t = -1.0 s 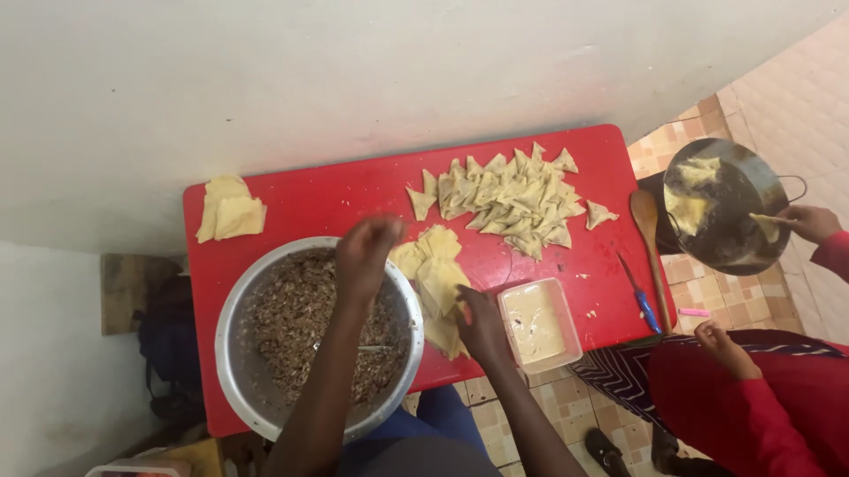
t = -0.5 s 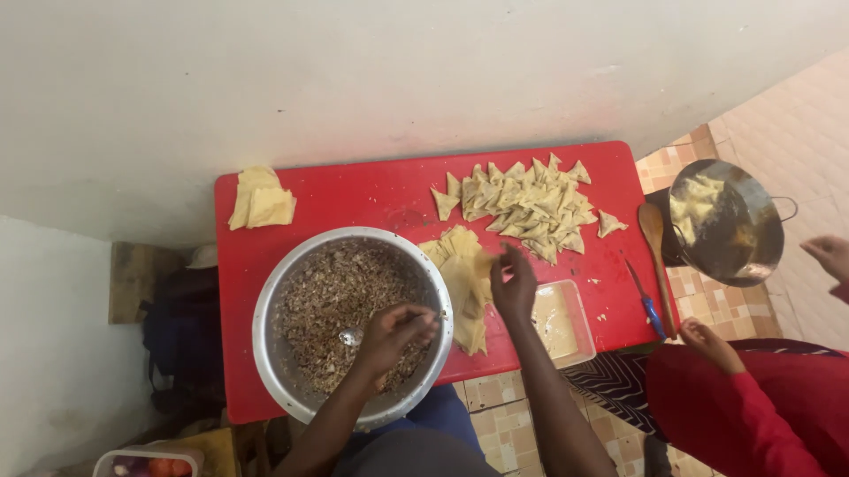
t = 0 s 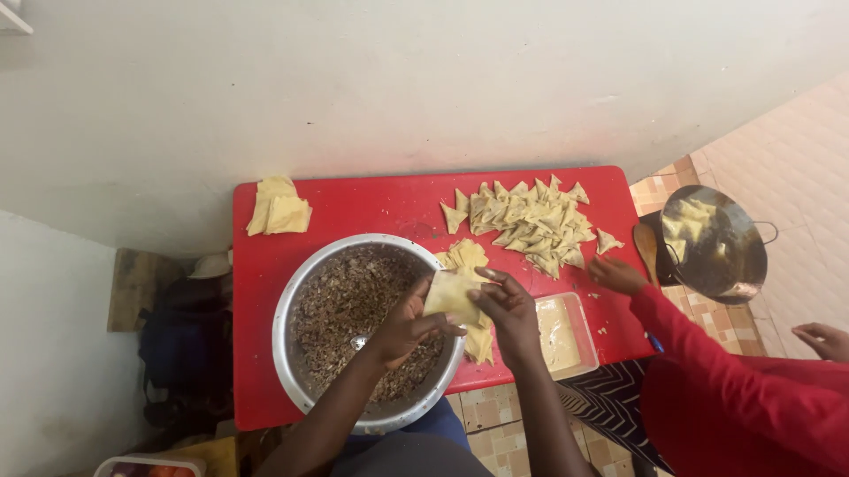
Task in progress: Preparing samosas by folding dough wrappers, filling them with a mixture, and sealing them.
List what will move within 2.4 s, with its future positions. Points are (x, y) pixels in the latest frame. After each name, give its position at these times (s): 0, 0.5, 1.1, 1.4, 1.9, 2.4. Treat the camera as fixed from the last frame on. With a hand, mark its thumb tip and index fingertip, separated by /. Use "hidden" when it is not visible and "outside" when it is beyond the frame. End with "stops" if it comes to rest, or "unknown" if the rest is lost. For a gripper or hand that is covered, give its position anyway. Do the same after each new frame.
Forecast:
pale yellow dough wrapper: (454, 297) (407, 310) (374, 313) (377, 348) (340, 332) (274, 328)
left hand: (452, 319)/(453, 281) (400, 319)/(394, 300) (386, 320)/(373, 309) (388, 384)/(380, 309) (370, 356)/(354, 303) (321, 368)/(297, 297)
right hand: (475, 295)/(481, 271) (417, 302)/(426, 279) (389, 314)/(390, 302) (383, 308)/(387, 295) (366, 283)/(370, 280) (397, 342)/(391, 334)

